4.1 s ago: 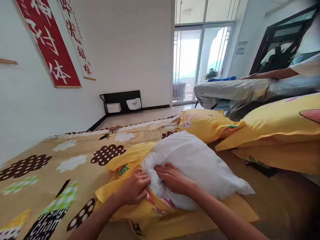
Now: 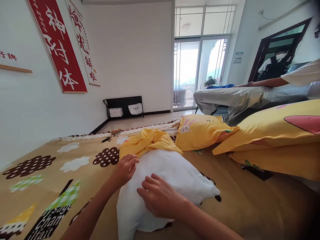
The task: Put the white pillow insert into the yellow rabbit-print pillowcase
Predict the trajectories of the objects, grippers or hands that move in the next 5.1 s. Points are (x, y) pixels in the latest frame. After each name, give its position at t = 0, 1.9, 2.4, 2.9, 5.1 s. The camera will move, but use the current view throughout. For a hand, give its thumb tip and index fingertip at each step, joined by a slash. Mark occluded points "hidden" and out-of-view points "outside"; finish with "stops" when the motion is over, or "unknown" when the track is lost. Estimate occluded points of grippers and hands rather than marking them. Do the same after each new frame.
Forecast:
white pillow insert: (162, 183) (178, 202) (178, 202) (178, 202) (157, 203)
yellow rabbit-print pillowcase: (147, 143) (151, 169) (155, 184) (156, 150) (152, 158)
left hand: (129, 167)/(134, 167) (119, 209)/(129, 196) (86, 220)/(94, 212) (107, 133)/(109, 135) (149, 191)/(152, 180)
right hand: (144, 200)/(143, 197) (220, 181)/(220, 184) unknown

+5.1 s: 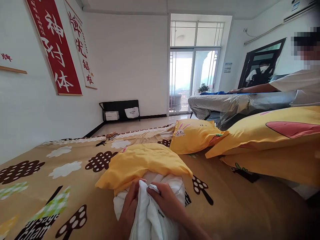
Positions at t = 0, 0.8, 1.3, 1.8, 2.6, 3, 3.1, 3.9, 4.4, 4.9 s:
white pillow insert: (150, 207) (151, 210) (150, 205) (150, 202) (157, 190) (156, 197) (155, 197) (147, 195) (144, 182) (147, 185)
yellow rabbit-print pillowcase: (145, 163) (145, 163) (145, 163) (147, 159) (144, 158) (144, 159) (145, 158) (143, 158) (139, 149) (139, 141)
left hand: (142, 195)/(145, 184) (153, 179)/(152, 185) (139, 180)/(139, 175) (129, 172)/(130, 168) (131, 192)/(134, 191) (131, 191)/(131, 191) (129, 191)/(131, 190) (142, 166)/(144, 162) (134, 156)/(141, 150) (116, 172)/(116, 171)
right hand: (147, 188)/(154, 200) outside/(157, 207) (154, 224)/(151, 213) (156, 213)/(154, 205) (144, 178)/(142, 171) (153, 201)/(144, 174) (158, 191)/(150, 171) (148, 191)/(151, 175) (150, 158)/(147, 159) (124, 169)/(123, 168)

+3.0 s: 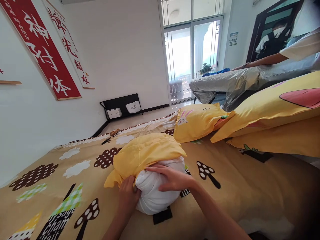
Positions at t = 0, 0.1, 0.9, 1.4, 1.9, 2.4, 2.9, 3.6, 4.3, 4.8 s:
white pillow insert: (159, 187) (158, 187) (152, 185) (146, 174) (149, 177) (141, 183) (133, 179) (116, 178) (126, 161) (128, 197)
yellow rabbit-print pillowcase: (145, 152) (146, 151) (144, 151) (135, 143) (137, 135) (142, 134) (132, 138) (142, 147) (141, 203) (166, 188)
left hand: (136, 183)/(136, 184) (134, 183)/(136, 182) (144, 159)/(146, 155) (131, 151)/(137, 144) (118, 168)/(119, 166) (117, 158)/(118, 153) (107, 168)/(109, 164) (98, 189)/(98, 178) (98, 166)/(102, 168) (128, 230)/(143, 208)
right hand: (156, 191)/(145, 167) (160, 182)/(151, 163) (152, 181)/(154, 166) (150, 150)/(148, 151) (124, 164)/(124, 163) (135, 188)/(129, 166) (120, 168)/(117, 157) (139, 168)/(136, 151) (148, 140)/(146, 140) (164, 216)/(167, 211)

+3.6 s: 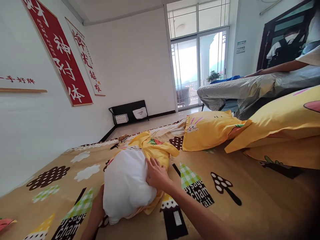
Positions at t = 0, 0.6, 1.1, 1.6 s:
white pillow insert: (127, 183) (139, 166) (143, 204) hidden
yellow rabbit-print pillowcase: (153, 153) (156, 211) (184, 197) (171, 220)
left hand: (109, 194)/(109, 182) (111, 170)/(114, 172) (144, 239)/(159, 217) unknown
right hand: (150, 174)/(147, 156) (161, 146)/(158, 146) (182, 228)/(185, 224) (165, 215)/(164, 206)

